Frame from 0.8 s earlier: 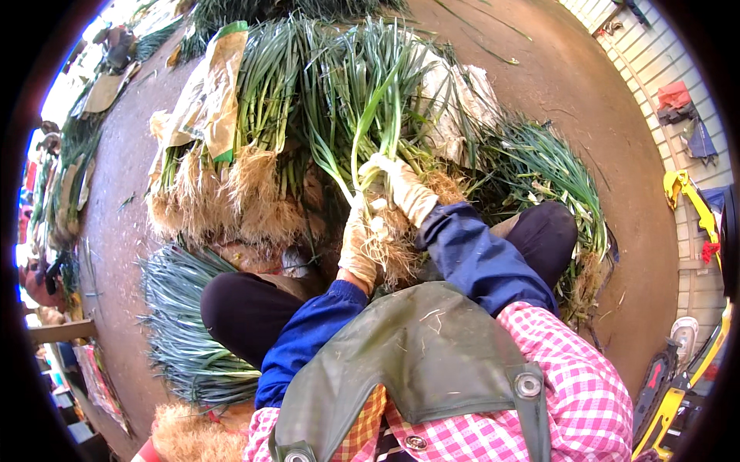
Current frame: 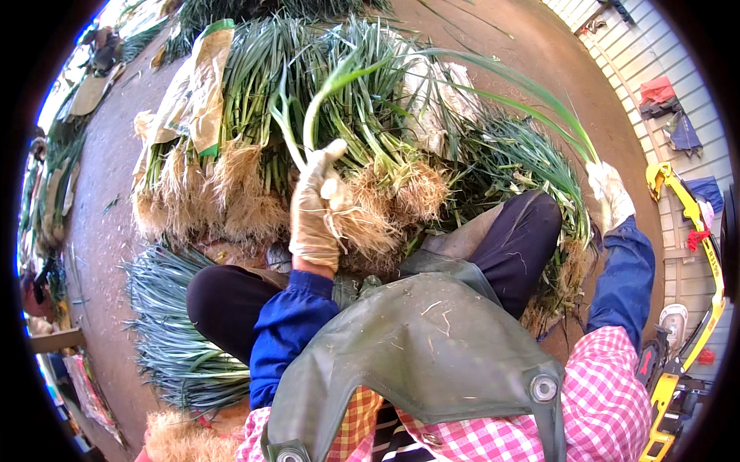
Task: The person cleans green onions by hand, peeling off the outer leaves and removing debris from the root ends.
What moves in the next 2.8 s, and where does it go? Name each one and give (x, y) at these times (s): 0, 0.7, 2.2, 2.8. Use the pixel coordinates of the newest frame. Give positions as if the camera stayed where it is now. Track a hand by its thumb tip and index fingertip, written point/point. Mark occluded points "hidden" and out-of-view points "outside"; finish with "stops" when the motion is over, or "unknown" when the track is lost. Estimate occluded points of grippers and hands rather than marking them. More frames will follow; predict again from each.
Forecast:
small bunch of green onions with roots: (317, 171) (214, 182) (321, 184) (326, 188)
thick bunch of leafy green onions with roots: (382, 148) (382, 148) (402, 117) (392, 119)
left hand: (318, 155)/(341, 149) (217, 174)/(233, 148) (346, 183)/(358, 178) (352, 186)/(358, 173)
right hand: (593, 178)/(596, 174) (369, 178)/(361, 161) (398, 140)/(402, 141) (374, 143)/(368, 145)

